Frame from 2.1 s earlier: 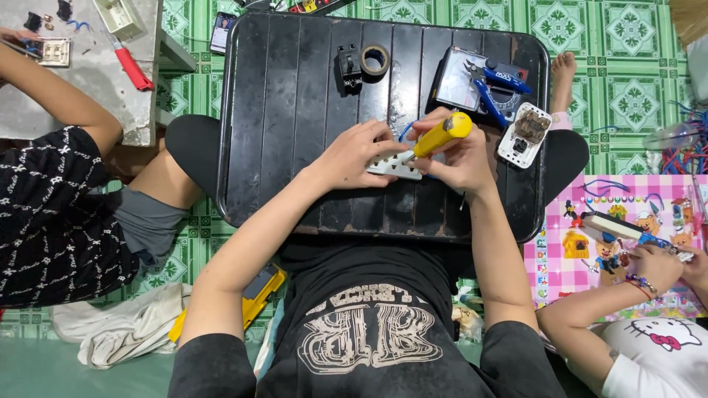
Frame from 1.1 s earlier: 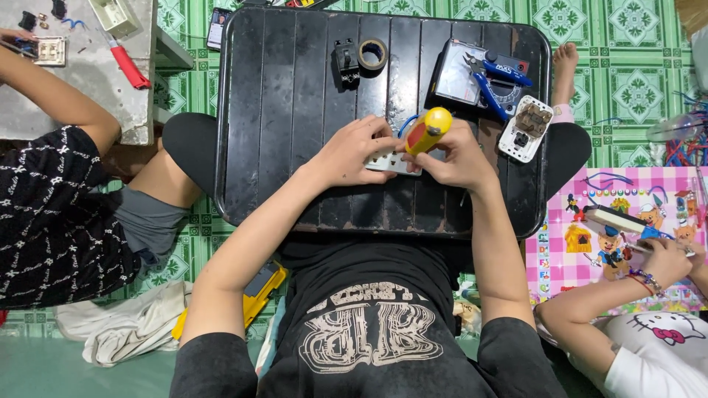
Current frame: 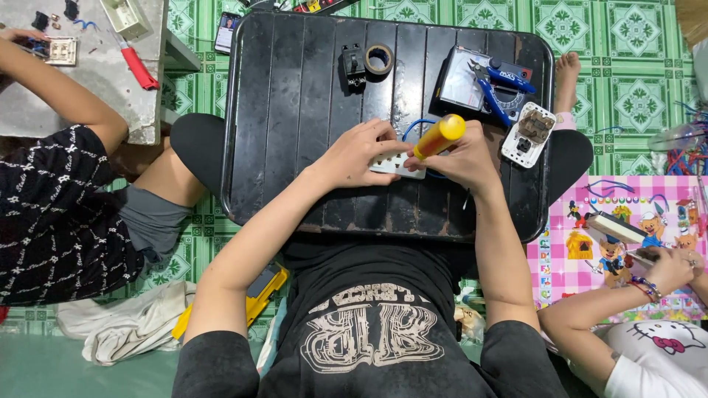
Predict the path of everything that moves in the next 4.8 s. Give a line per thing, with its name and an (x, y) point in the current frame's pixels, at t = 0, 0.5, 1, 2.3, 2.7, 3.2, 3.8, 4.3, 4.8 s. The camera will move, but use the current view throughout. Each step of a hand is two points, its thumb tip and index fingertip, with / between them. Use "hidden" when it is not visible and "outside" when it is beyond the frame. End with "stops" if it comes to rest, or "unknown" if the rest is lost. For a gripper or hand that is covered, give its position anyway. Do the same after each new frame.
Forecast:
large yellow and red screwdriver: (434, 140) (436, 130) (443, 131) (450, 140) (443, 135) (447, 131) (437, 138) stops
right hand: (407, 161)/(417, 149) (418, 152)/(411, 132) (420, 156)/(421, 133) (419, 165)/(425, 127) (418, 162)/(430, 132) (416, 156)/(422, 128) (413, 159)/(417, 141) stops

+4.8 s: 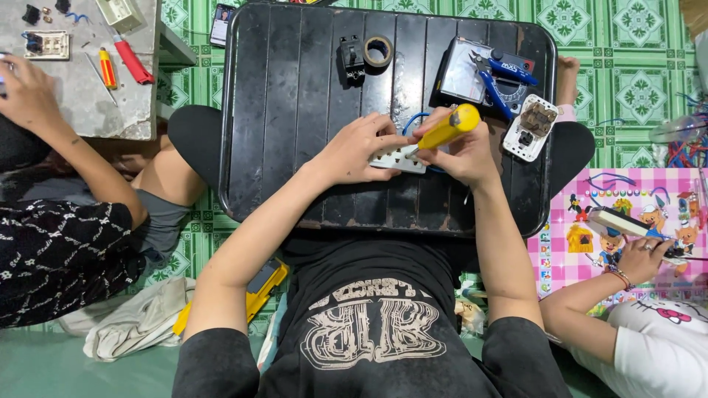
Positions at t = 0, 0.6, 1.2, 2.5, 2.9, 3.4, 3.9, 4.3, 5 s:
large yellow and red screwdriver: (441, 132) (434, 134) (444, 127) (428, 117) (408, 114) (415, 113) (419, 120) (402, 129) (458, 98)
left hand: (400, 171)/(409, 143) (399, 172)/(405, 145) (399, 170)/(409, 142) (399, 173)/(391, 150) (400, 178)/(384, 153) (402, 177)/(387, 153) (399, 175)/(389, 152) (396, 176)/(389, 148) (398, 175)/(404, 147)
right hand: (416, 152)/(418, 131) (408, 158)/(416, 137) (411, 152)/(425, 130) (404, 140)/(398, 124) (391, 139)/(386, 129) (397, 136)/(390, 126) (394, 143)/(395, 121) (392, 147)/(397, 128) (432, 127)/(428, 105)

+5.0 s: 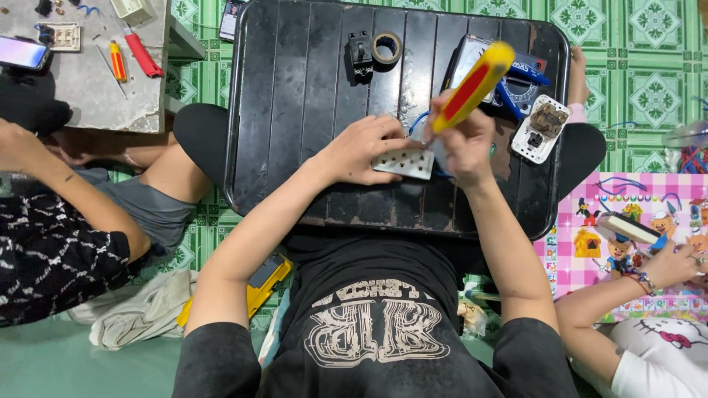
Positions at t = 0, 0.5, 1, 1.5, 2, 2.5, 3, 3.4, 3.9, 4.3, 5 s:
white power strip with blue wires: (403, 163) (373, 109) (357, 98) (359, 96) (360, 90) (392, 139) (398, 154) stops
large yellow and red screwdriver: (465, 97) (447, 79) (415, 114) (411, 114) (410, 114) (517, 54) (469, 92) (449, 104) (438, 115) (434, 127) (432, 126)
left hand: (402, 175)/(409, 146) (363, 123)/(358, 61) (343, 99)/(350, 71) (337, 78)/(353, 94) (337, 75)/(376, 85) (400, 162)/(410, 119) (412, 171)/(413, 141) (411, 169)/(410, 141) (411, 169)/(410, 141) (406, 168)/(407, 143) (408, 171)/(400, 145)
right hand: (437, 127)/(434, 104) (439, 107)/(442, 93) (421, 134)/(423, 112) (420, 132)/(423, 113) (421, 131)/(420, 110) (499, 84)/(498, 67) (431, 127)/(451, 96) (419, 133)/(435, 102) (419, 140)/(426, 103) (415, 148)/(422, 114) (413, 144)/(405, 127)

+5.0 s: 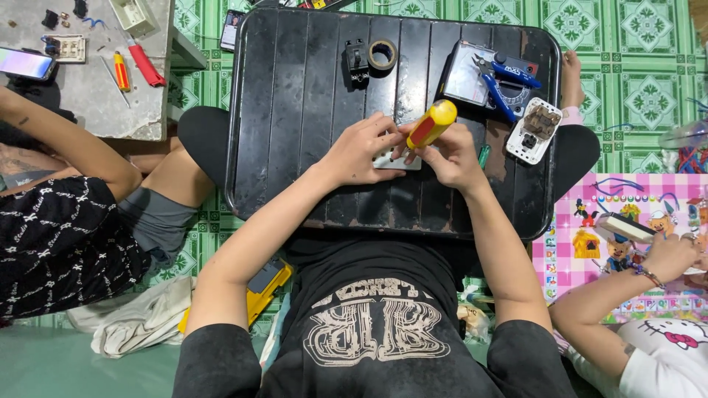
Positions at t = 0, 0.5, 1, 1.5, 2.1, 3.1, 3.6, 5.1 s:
large yellow and red screwdriver: (427, 128) (426, 121) (410, 129) (405, 125) (414, 114) (422, 115) (425, 113) (429, 108)
right hand: (408, 146)/(401, 129) (414, 140)/(401, 128) (407, 143)/(394, 133) (408, 141)/(388, 131) (413, 136)/(393, 132) (409, 140)/(397, 124) (413, 134)/(406, 120) (406, 136)/(407, 113)

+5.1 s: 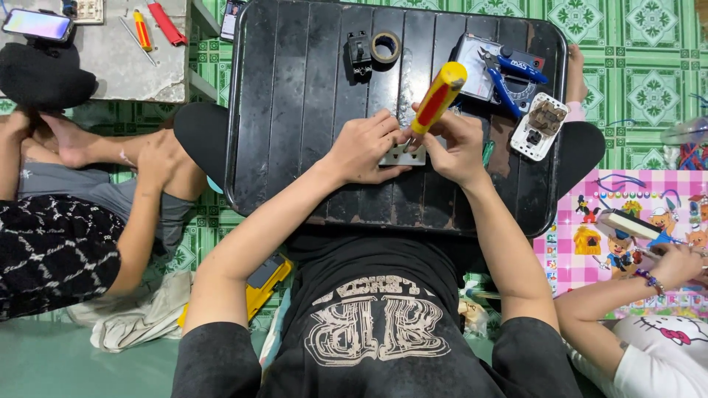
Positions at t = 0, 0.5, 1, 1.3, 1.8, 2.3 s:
right hand: (409, 132)/(411, 108) (411, 139)/(409, 120) (407, 139)/(409, 131) (407, 138)/(415, 131) (413, 134)/(419, 101) (406, 134)/(418, 113)

